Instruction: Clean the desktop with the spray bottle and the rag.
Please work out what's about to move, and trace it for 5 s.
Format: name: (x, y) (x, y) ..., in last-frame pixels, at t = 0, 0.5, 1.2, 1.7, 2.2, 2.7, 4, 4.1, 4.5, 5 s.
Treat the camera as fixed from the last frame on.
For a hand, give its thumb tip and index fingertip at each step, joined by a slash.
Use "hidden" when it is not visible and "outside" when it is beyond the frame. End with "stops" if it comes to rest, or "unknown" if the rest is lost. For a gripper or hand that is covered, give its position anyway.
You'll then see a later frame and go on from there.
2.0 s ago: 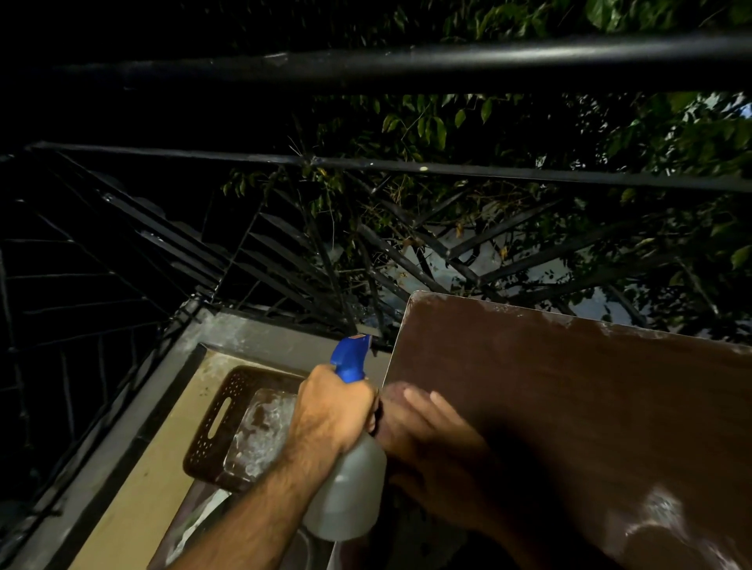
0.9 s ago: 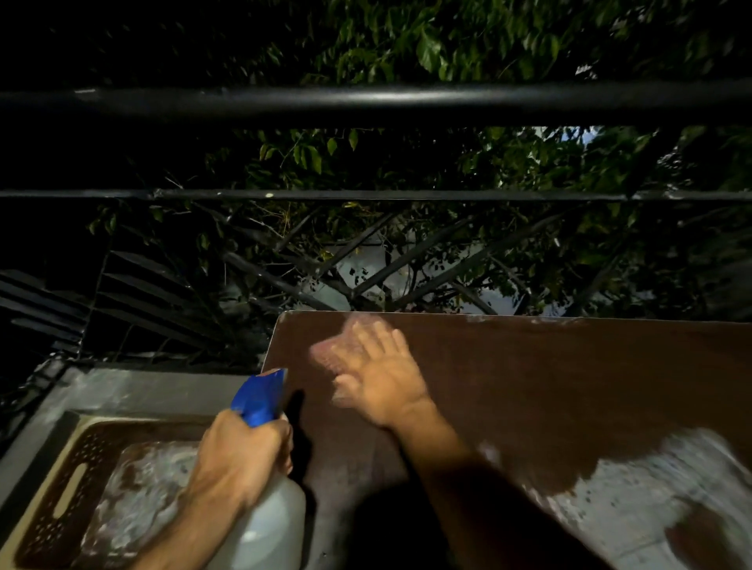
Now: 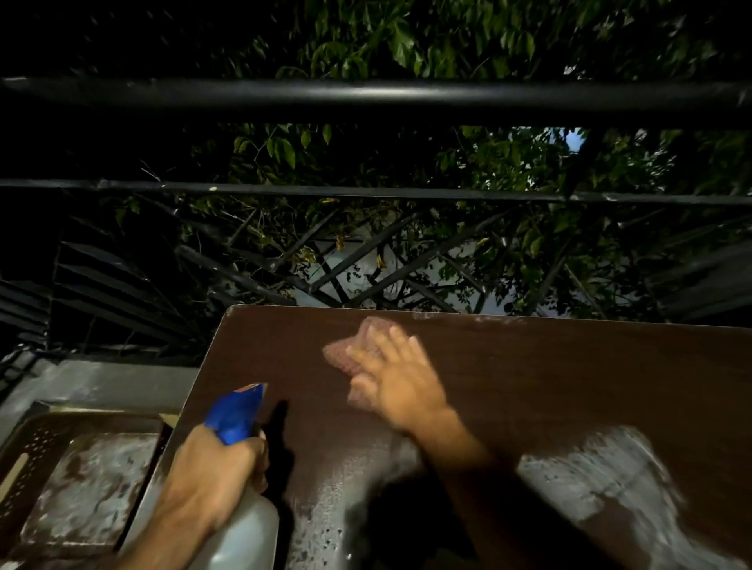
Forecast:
white spray bottle with blue trigger head: (233, 502) (293, 511) (323, 521) outside outside outside outside outside outside outside
pink checked rag: (364, 355) (385, 448) (438, 364) (432, 348) (222, 564) outside outside outside outside outside
left hand: (266, 445)/(258, 447) (319, 444)/(304, 433) (347, 472)/(338, 462) (276, 541)/(277, 537) outside outside outside outside outside outside
right hand: (364, 365)/(364, 333) (390, 502)/(377, 458) (424, 399)/(418, 364) (414, 370)/(421, 332) outside/(219, 557) outside outside outside outside outside

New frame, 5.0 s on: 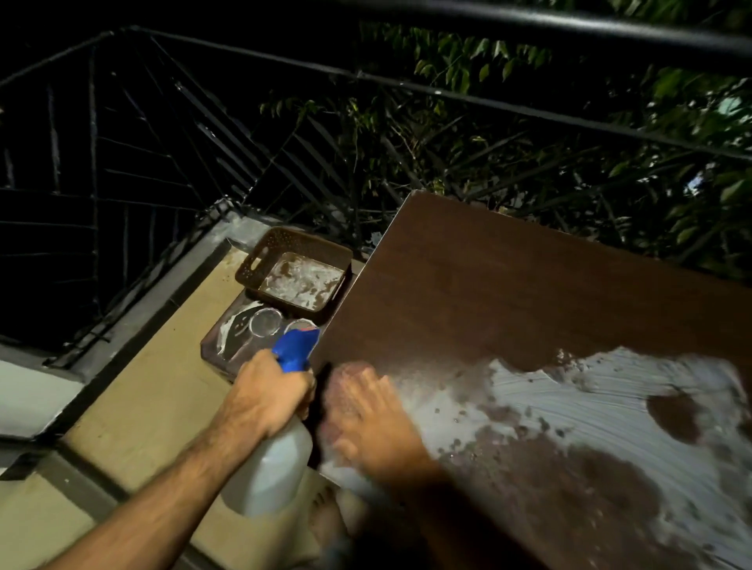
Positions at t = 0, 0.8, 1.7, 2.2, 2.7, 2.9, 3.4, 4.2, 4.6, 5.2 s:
white spray bottle with blue trigger head: (274, 433) (391, 451) (482, 438) (487, 437) (470, 438) (477, 444) (520, 473) (607, 505) (618, 511) (585, 480)
pink checked rag: (347, 400) (421, 446) (456, 491) (617, 373) (442, 478) (572, 395) (539, 490) (544, 518) outside (618, 448)
left hand: (310, 391)/(306, 389) (428, 413)/(420, 406) (518, 411)/(516, 415) (523, 413)/(544, 398) (506, 416)/(525, 396) (514, 424)/(534, 408) (563, 455)/(550, 449) (651, 497)/(634, 484) (668, 505)/(648, 492) (625, 467)/(626, 466)
right hand: (340, 457)/(340, 434) (412, 485)/(411, 492) (455, 492)/(452, 465) (594, 384)/(603, 354) (451, 506)/(452, 498) (557, 415)/(558, 380) (524, 548)/(518, 496) (542, 538)/(533, 507) (749, 483)/outside (617, 470)/(614, 429)

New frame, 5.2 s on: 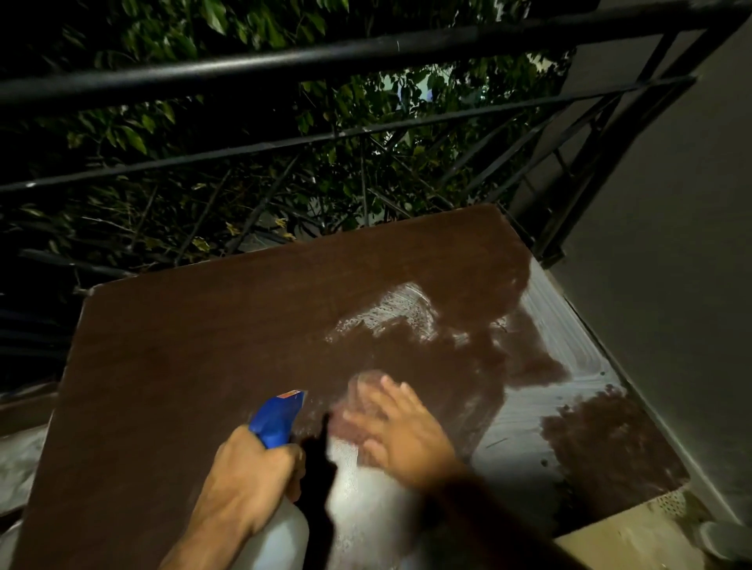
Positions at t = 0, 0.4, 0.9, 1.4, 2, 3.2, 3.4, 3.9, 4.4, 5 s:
white spray bottle with blue trigger head: (268, 505) (264, 479) (271, 470) (278, 445) (285, 476) (440, 520) (456, 522) (476, 529) (447, 542) (480, 516)
pink checked rag: (362, 409) (351, 338) (386, 297) (331, 339) hidden (543, 396) (528, 408) (518, 444) (522, 451) (527, 460)
left hand: (298, 462)/(308, 455) (285, 451)/(297, 430) (295, 442)/(298, 418) (299, 424)/(312, 387) (310, 441)/(319, 428) (475, 489)/(484, 488) (488, 486)/(494, 487) (517, 502)/(516, 494) (485, 512)/(495, 518) (522, 484)/(535, 484)
right hand: (368, 428)/(355, 395) (341, 384)/(335, 357) (375, 308)/(377, 284) (342, 352)/(334, 327) (320, 516)/(306, 481) (536, 416)/(535, 381) (510, 438)/(505, 400) (514, 482)/(508, 441) (405, 552)/(396, 510) (507, 510)/(506, 474)

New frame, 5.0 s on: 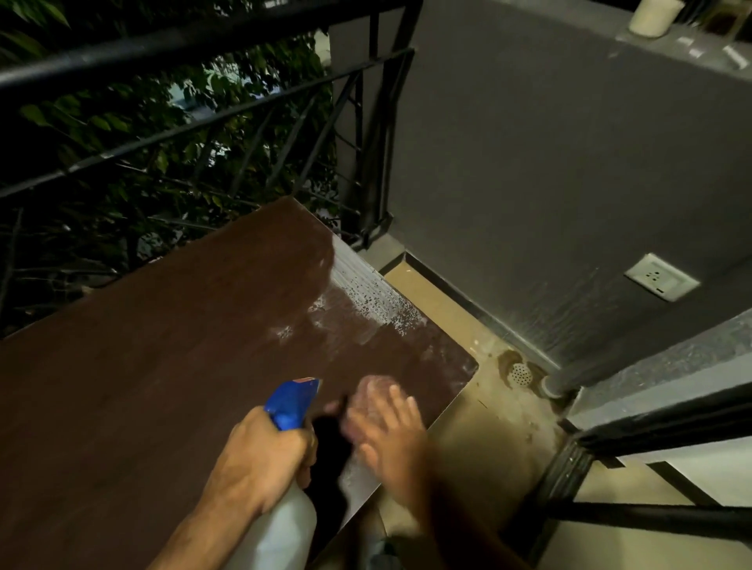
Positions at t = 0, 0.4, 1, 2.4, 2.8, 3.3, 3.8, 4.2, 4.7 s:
white spray bottle with blue trigger head: (276, 491) (328, 423) (294, 386) (279, 364) (273, 383) (241, 438) outside outside outside
pink checked rag: (368, 409) (379, 406) hidden (324, 252) (354, 315) (316, 274) (222, 482) (181, 407) outside
left hand: (308, 444)/(325, 436) (347, 380)/(354, 394) (308, 351)/(318, 348) (293, 333)/(295, 340) (278, 352)/(285, 358) (247, 402)/(253, 411) (143, 535)/(155, 516) outside outside
right hand: (361, 460)/(355, 430) (381, 436)/(369, 417) (346, 452)/(336, 438) (324, 262)/(318, 243) (349, 353)/(341, 319) (312, 289)/(307, 269) (246, 537)/(233, 522) (180, 435)/(163, 409) outside

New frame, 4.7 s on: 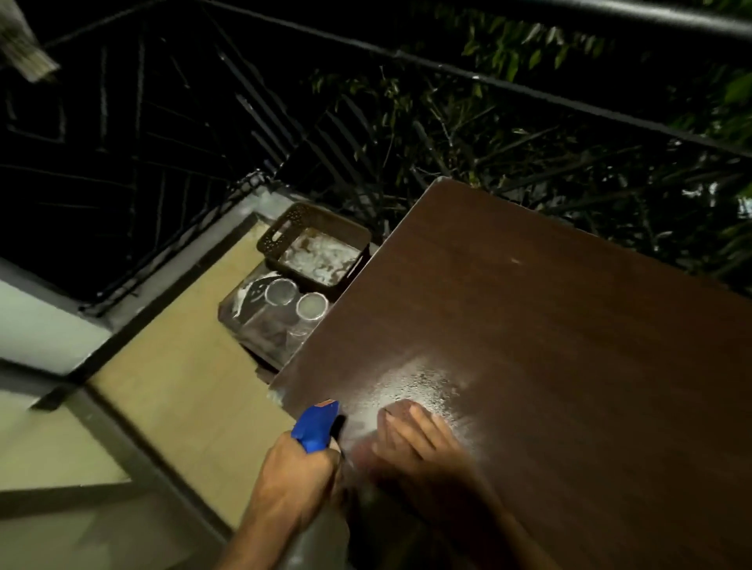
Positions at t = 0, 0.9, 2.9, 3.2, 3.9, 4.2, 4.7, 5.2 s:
white spray bottle with blue trigger head: (311, 501) (263, 507) outside outside outside outside outside outside
pink checked rag: (391, 435) (309, 417) hidden outside outside outside outside outside
left hand: (328, 469)/(334, 458) (283, 459)/(281, 465) outside outside outside outside outside outside
right hand: (390, 465)/(379, 447) (306, 447)/(288, 416) unknown

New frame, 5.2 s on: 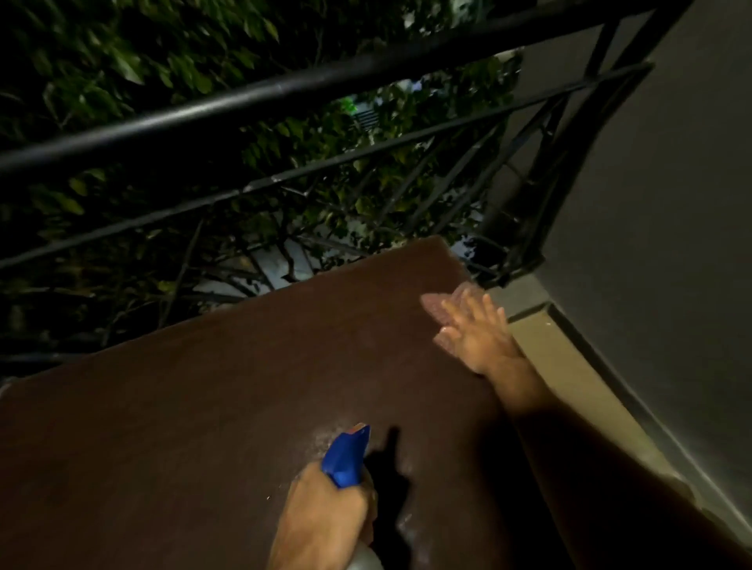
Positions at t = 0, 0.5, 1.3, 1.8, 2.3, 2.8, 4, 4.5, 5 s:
white spray bottle with blue trigger head: (342, 529) (270, 569) outside outside outside outside hidden hidden outside
pink checked rag: (456, 311) (441, 339) (345, 440) (252, 432) (131, 413) outside outside outside outside
left hand: (353, 460)/(351, 422) (281, 527)/(292, 509) outside outside outside outside unknown
right hand: (443, 329)/(450, 299) (417, 365)/(433, 327) (345, 458)/(341, 421) (248, 450)/(250, 409) (124, 434)/(130, 388) outside outside unknown

